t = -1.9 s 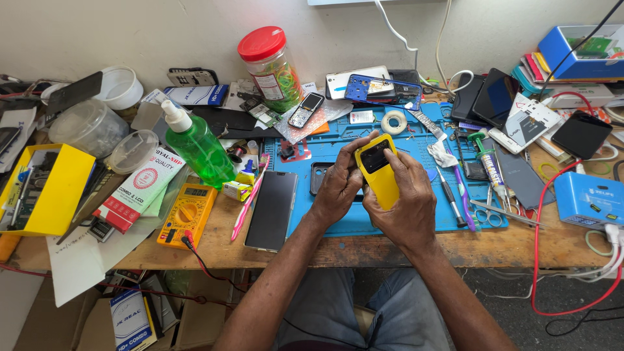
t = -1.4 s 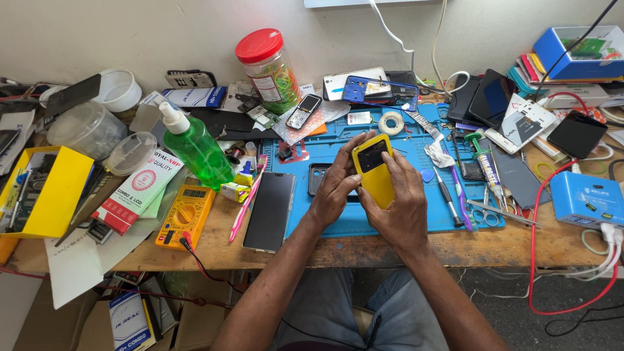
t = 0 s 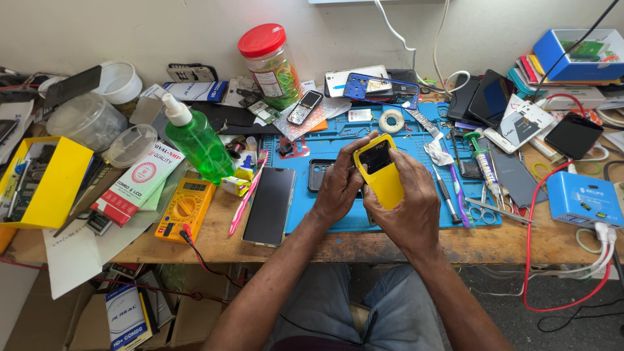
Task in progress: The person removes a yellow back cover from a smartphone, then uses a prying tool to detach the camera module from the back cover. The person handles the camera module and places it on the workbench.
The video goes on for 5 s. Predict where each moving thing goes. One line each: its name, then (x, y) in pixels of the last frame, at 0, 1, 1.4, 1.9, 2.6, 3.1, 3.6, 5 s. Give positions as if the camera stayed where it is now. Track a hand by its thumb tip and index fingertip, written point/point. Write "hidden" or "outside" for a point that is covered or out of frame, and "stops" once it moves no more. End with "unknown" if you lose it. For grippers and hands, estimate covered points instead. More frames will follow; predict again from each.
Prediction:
yellow phone back cover: (383, 175) (386, 176) (384, 176) (385, 178) (398, 193) (396, 192) (391, 192) (469, 122)
opened yellow-framed smartphone: (374, 159) (374, 161) (372, 161) (372, 161) (379, 161) (377, 162) (380, 162) (381, 178)
left hand: (362, 170)/(366, 139) (364, 172)/(366, 137) (363, 171)/(365, 136) (363, 168)/(363, 135) (364, 170)/(370, 137) (365, 170)/(369, 137) (377, 172)/(372, 133) (372, 165)/(372, 133)
right hand: (369, 189)/(394, 149) (373, 187)/(394, 147) (372, 189)/(394, 146) (365, 188)/(398, 142) (402, 139)/(396, 152) (392, 159)/(395, 140) (370, 178)/(402, 128) (378, 140)/(411, 125)

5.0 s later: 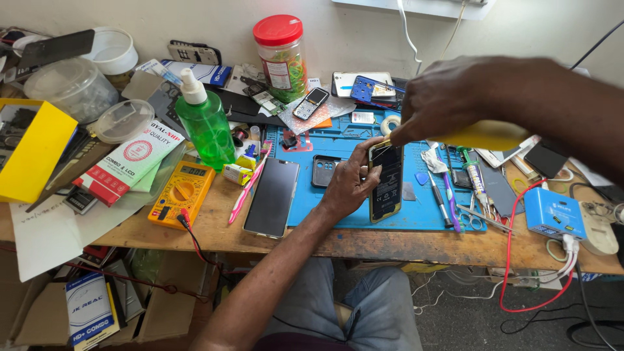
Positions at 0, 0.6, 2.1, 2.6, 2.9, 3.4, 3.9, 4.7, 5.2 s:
yellow phone back cover: (480, 135) (545, 220) (395, 220) (378, 208) (386, 203) (453, 168) (410, 168) (410, 168) hidden
opened yellow-framed smartphone: (386, 181) (385, 179) (387, 159) (384, 164) (384, 172) (376, 169) (348, 154) (337, 221) (352, 206)
black phone case with clear back: (328, 172) (328, 172) (328, 172) (328, 172) (328, 172) (328, 172) (328, 172) (328, 172) (405, 157)
left hand: (378, 168)/(381, 137) (378, 164)/(378, 136) (380, 166)/(378, 134) (380, 168)/(376, 136) (378, 168)/(374, 137) (359, 153)/(356, 132) (317, 142)/(314, 131) (315, 225)/(285, 198) (337, 214)/(309, 187)
right hand: (394, 143)/(423, 132) (447, 190)/(463, 159) (377, 169)/(385, 165) (392, 168)/(392, 167) (424, 154)/(421, 157) (501, 119)/(502, 125) (432, 189)/(443, 169) (386, 206)/(387, 192) (417, 181)/(418, 177)

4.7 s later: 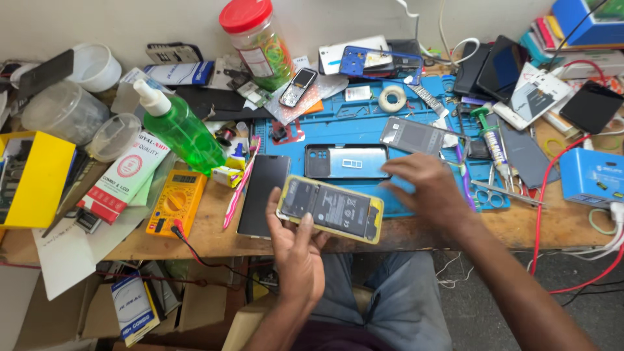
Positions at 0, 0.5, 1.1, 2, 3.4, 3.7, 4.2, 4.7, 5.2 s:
opened yellow-framed smartphone: (331, 210) (348, 189) (365, 173) (343, 156) (363, 178) stops
black phone case with clear back: (346, 162) (408, 123) (410, 135) stops
black and silver screwdriver: hidden hidden hidden hidden (513, 211) (484, 238) (422, 156) (372, 172) (364, 174)
left hand: (306, 216)/(274, 189) (332, 199)/(301, 173) (329, 186)/(308, 160) (308, 166)/(295, 141) (371, 221)/(381, 188) (408, 250)/(421, 241) (338, 204)/(326, 155) (336, 209)/(329, 169) (326, 199)/(324, 173)
right hand: (390, 183)/(389, 166) (426, 148)/(427, 144) (390, 200)/(390, 144) (418, 183)/(408, 172) (521, 222)/(530, 204) (494, 242)/(521, 222) (404, 170)/(450, 136) (365, 189)/(385, 154) (358, 190)/(373, 158)

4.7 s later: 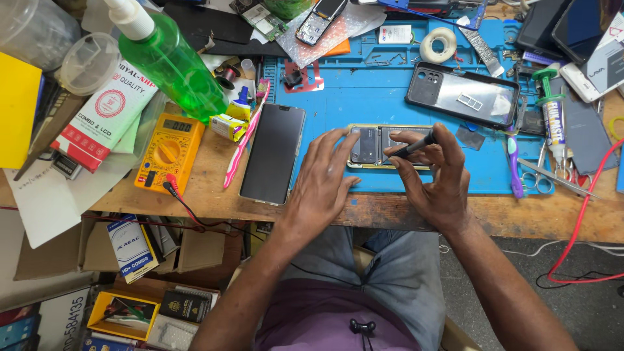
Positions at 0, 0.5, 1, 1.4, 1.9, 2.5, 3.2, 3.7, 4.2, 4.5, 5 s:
black and silver screwdriver: (414, 147) (403, 147) (384, 143) (387, 142) (387, 141) (386, 141) (388, 140) (393, 138) (412, 125) (456, 110) (593, 106)
left hand: (355, 179)/(354, 132) (345, 167)/(347, 137) (375, 153)/(380, 111) (384, 159)/(386, 111) (390, 163)/(385, 111) (383, 162)/(385, 109) (378, 154)/(384, 111) (389, 160)/(385, 116) (370, 158)/(372, 148) (385, 149)/(381, 145) (449, 91)/(479, 81)
right hand: (394, 160)/(435, 124) (385, 160)/(416, 126) (377, 165)/(391, 122) (380, 156)/(390, 125) (376, 157)/(389, 122) (381, 158)/(394, 119) (384, 156)/(393, 121) (381, 156)/(397, 112) (403, 140)/(446, 84) (453, 118)/(540, 77) (558, 109)/outside

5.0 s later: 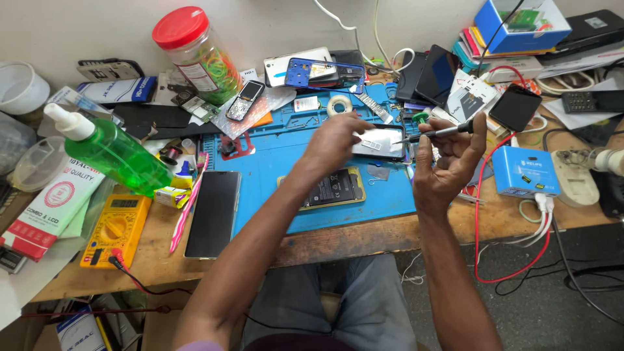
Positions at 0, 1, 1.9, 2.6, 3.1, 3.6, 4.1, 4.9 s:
black and silver screwdriver: (439, 133) (294, 180) (281, 185) (283, 185) (292, 189) (289, 184) (290, 185) (288, 177)
left hand: (353, 137)/(371, 127) (285, 212)/(279, 181) (292, 198)/(277, 165) (297, 203)/(279, 165) (293, 200)/(283, 167) (295, 200)/(285, 168) (296, 199)/(282, 168) (276, 207)/(271, 182)
right hand: (421, 138)/(480, 119) (291, 193)/(290, 161) (281, 197)/(270, 167) (282, 198)/(273, 168) (291, 196)/(278, 172) (291, 198)/(280, 168) (288, 199)/(278, 165) (290, 189)/(286, 155)

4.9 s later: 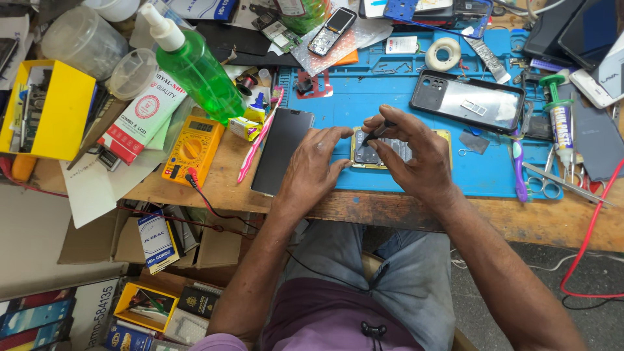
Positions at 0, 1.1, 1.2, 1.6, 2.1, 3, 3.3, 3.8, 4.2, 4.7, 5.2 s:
black and silver screwdriver: (376, 132) (358, 121) (360, 122) (361, 121) (361, 123) (372, 115) (375, 108) (371, 107) (365, 96) (364, 96) (361, 103)
left hand: (349, 162)/(351, 134) (352, 138)/(351, 108) (358, 140)/(351, 110) (365, 141)/(353, 104) (363, 142)/(358, 98) (343, 134)/(344, 95) (344, 134)/(348, 112) (346, 135)/(353, 107) (360, 116)/(349, 75) (370, 116)/(354, 79) (369, 119)/(355, 84)
right hand: (372, 146)/(383, 105) (357, 138)/(351, 98) (356, 138)/(349, 99) (355, 138)/(354, 98) (359, 140)/(357, 103) (369, 132)/(378, 85) (373, 119)/(385, 76) (363, 120)/(372, 78) (362, 110)/(355, 69) (363, 107)/(356, 73) (361, 114)/(360, 73)

